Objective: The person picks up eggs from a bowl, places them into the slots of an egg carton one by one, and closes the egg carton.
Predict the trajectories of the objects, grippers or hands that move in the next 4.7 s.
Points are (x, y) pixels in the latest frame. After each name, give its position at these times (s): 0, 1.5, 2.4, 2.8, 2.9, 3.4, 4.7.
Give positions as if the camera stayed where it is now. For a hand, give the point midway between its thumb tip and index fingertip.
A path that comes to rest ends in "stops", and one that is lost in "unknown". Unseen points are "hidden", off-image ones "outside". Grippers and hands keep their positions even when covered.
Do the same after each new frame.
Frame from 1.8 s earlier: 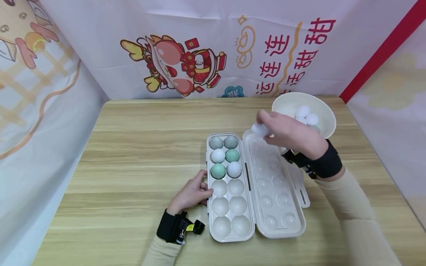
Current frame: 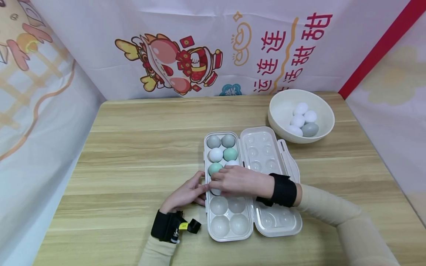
right hand: (214, 191) (269, 114) (291, 105) (291, 110) (291, 110) (292, 111) (293, 104)

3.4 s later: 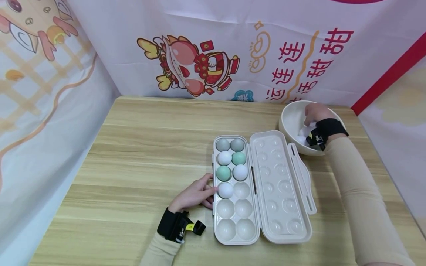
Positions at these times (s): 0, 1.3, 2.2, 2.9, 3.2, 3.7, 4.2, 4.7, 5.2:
white egg: hidden (313, 113) (298, 121) (260, 168) (249, 182) (243, 193) (241, 191) stops
right hand: (305, 121) (307, 115) (291, 125) (255, 169) (245, 185) (240, 194) (237, 192) (239, 194) (239, 190)

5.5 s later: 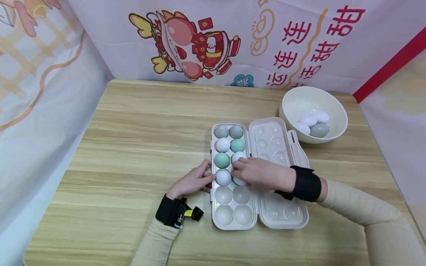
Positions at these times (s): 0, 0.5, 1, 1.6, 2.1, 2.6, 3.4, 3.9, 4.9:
white egg: (322, 117) (322, 117) (322, 117) (322, 117) (322, 117) (325, 116) (319, 113) (320, 109) (303, 112)
right hand: (238, 179) (240, 168) (262, 137) (281, 116) (301, 111) (313, 115) (311, 116) (310, 113) (293, 116)

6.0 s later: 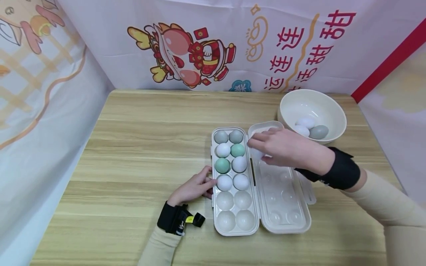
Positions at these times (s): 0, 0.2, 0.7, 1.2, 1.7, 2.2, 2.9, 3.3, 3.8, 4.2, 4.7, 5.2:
white egg: (257, 151) (247, 168) (239, 180) (232, 192) (225, 203) stops
right hand: (253, 154) (247, 167) (231, 188) (224, 195) (219, 201) (217, 200) (220, 187) (229, 174) (246, 154) (257, 137) (271, 129) (293, 119)

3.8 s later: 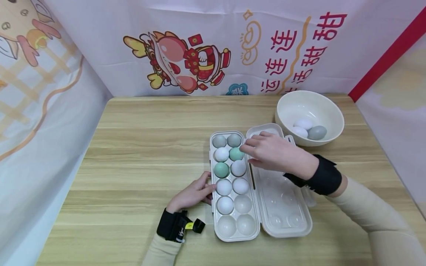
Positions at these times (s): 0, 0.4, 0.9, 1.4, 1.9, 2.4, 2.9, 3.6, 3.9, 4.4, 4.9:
white egg: (304, 124) (304, 124) (304, 124) (304, 124) (304, 124) (300, 123) (300, 120) (302, 115) (302, 117) (294, 131) (276, 156)
right hand: (243, 157) (253, 140) (267, 132) (289, 121) (296, 120) (296, 124) (295, 121) (294, 118) (294, 121) (287, 135) (271, 158)

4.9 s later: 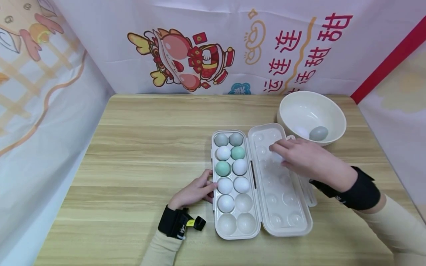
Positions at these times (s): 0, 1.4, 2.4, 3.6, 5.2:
white egg: (278, 156) (242, 204) stops
right hand: (272, 158) (237, 201) (244, 190) (295, 132) (313, 134)

